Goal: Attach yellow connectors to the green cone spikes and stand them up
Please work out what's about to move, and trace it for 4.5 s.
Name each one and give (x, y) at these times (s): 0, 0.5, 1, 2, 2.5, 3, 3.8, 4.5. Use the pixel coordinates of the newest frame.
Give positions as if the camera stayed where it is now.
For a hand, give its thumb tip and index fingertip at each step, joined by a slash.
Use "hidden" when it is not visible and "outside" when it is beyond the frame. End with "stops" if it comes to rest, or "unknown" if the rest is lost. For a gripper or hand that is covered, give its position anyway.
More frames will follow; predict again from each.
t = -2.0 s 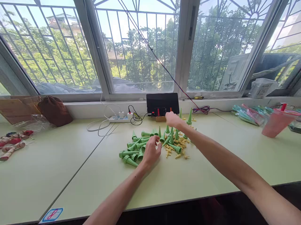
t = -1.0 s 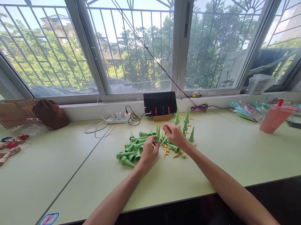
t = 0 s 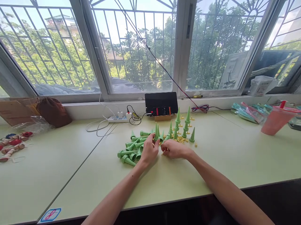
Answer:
small yellow connector: hidden (160, 142) (161, 137) stops
right hand: (166, 153)/(166, 154) (162, 146)/(163, 147) (163, 136)/(164, 139) (163, 136)/(161, 137) (162, 136)/(161, 138) (162, 137)/(161, 140) (161, 139)/(159, 136) (161, 139)/(161, 140)

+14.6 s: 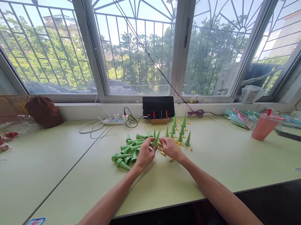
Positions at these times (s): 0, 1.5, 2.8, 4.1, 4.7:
left hand: (157, 145)/(156, 140) (158, 144)/(156, 140) (157, 144)/(156, 149) (158, 145)/(156, 141) (159, 145)/(157, 141)

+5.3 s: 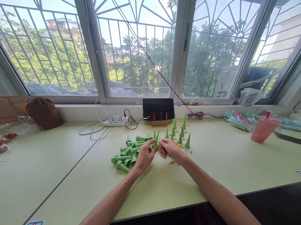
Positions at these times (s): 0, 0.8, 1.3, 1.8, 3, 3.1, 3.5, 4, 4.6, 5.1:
left hand: (160, 146)/(157, 141) (160, 147)/(157, 148) (159, 146)/(159, 141) (160, 146)/(157, 143) (160, 147)/(158, 143) (160, 147)/(157, 143) (158, 144)/(158, 143) (156, 142)/(156, 143) (156, 142)/(154, 149) (155, 142)/(153, 151)
right hand: (157, 141)/(162, 146) (159, 144)/(163, 150) (159, 142)/(163, 149) (159, 142)/(164, 148) (159, 142)/(164, 149) (159, 142)/(164, 149) (158, 142)/(162, 148) (156, 142)/(159, 148) (156, 144)/(160, 152) (157, 145)/(161, 153)

